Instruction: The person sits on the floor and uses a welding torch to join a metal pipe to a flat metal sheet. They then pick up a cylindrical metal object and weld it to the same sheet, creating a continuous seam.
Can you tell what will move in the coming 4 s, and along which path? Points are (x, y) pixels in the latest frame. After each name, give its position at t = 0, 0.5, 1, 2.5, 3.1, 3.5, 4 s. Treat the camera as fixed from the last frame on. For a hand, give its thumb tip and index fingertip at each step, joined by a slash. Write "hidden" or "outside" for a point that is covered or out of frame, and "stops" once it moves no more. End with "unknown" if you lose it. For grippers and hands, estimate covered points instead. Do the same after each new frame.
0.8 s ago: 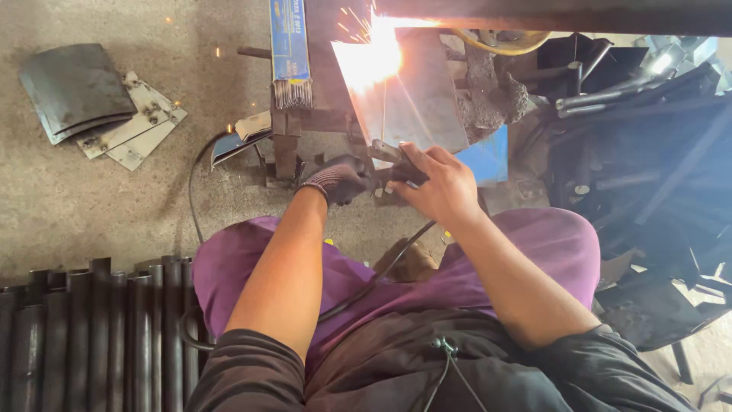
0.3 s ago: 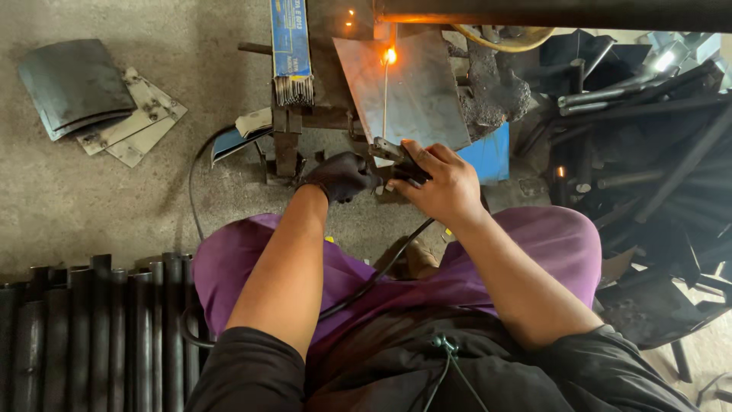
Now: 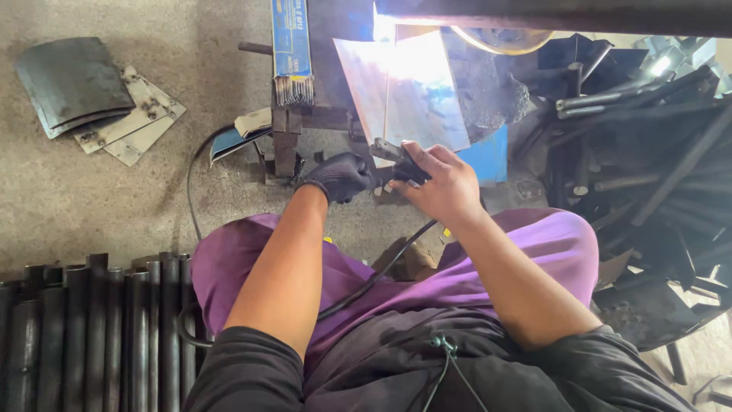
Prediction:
welding electrode holder with rod: (399, 159) (400, 158) (393, 152) (393, 154) (394, 152) (394, 152) (476, 167)
left hand: (375, 185)/(365, 188) (377, 182)/(364, 183) (377, 190)/(363, 184) (374, 190)/(361, 186) (373, 194)/(366, 188) (370, 194)/(360, 188) (340, 187)/(326, 183)
right hand: (393, 187)/(406, 142) (392, 184)/(406, 139) (390, 176)/(400, 136) (390, 179)/(399, 139) (393, 174)/(399, 136) (394, 173)/(398, 135) (456, 189)/(470, 152)

